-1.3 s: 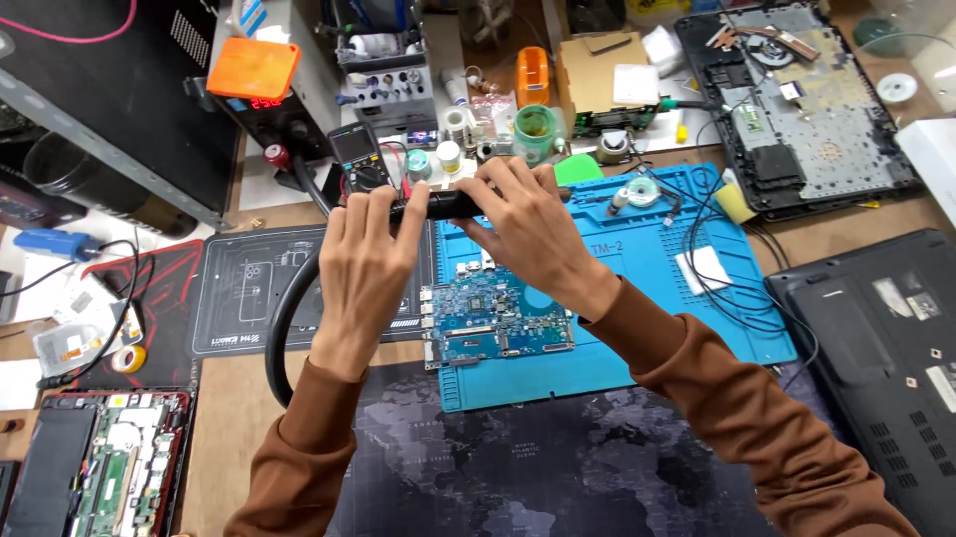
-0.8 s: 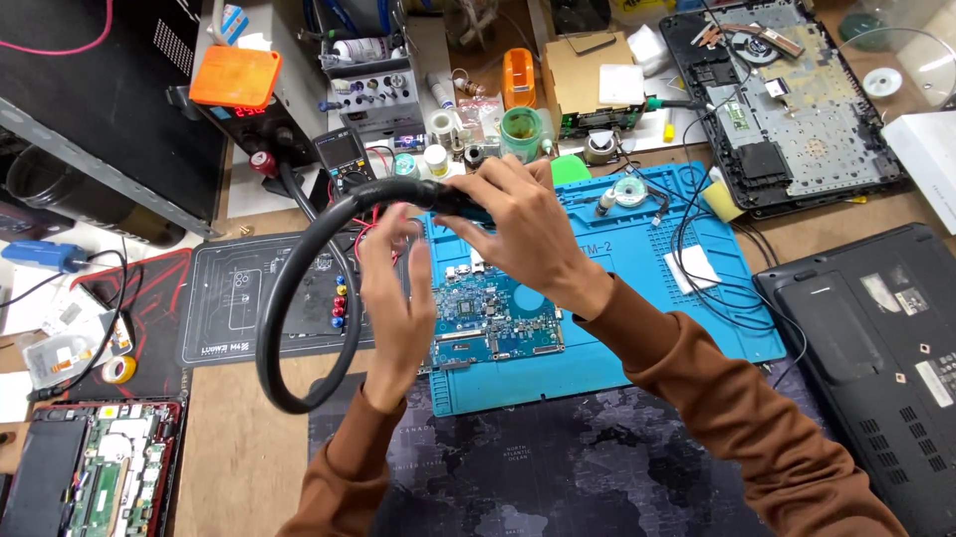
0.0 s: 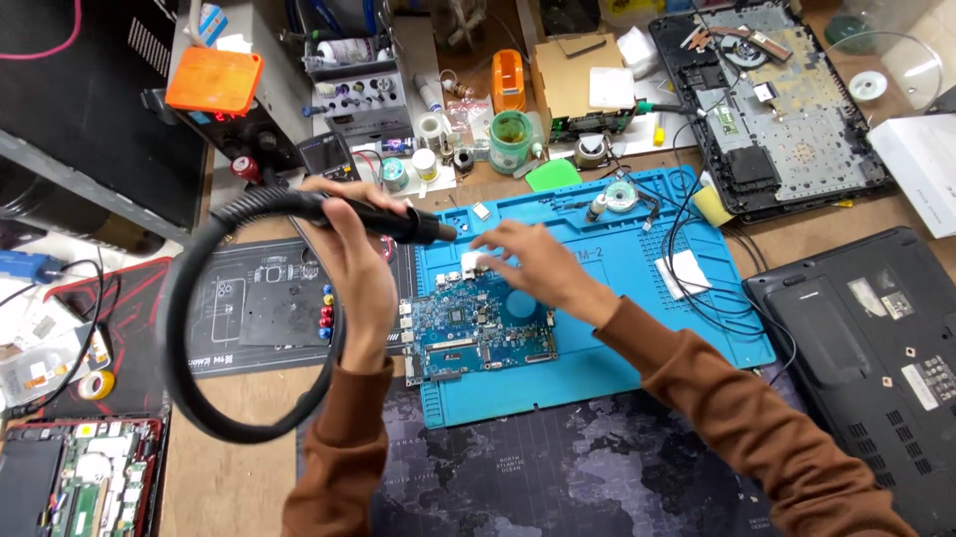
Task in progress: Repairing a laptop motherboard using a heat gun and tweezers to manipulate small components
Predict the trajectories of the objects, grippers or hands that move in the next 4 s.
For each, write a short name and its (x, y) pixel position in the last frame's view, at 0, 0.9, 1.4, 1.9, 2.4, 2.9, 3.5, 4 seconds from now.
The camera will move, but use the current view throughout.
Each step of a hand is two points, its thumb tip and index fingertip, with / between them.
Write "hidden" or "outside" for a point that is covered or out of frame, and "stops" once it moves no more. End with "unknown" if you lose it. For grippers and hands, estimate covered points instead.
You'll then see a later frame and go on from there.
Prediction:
black hot air gun with hose: (381, 219) (441, 195) (455, 193) (462, 196) (443, 190) (431, 186) (433, 186) (467, 187)
small white tissue wad: (472, 261) (562, 251) stops
left hand: (328, 201)/(348, 190) (422, 174)/(436, 169) (460, 181)/(468, 175) (470, 184)/(475, 176) (449, 178)/(453, 168) (441, 174)/(445, 172) (445, 176)/(449, 173) (478, 177)/(486, 177)
right hand: (481, 259)/(473, 253) (576, 258)/(571, 256) stops

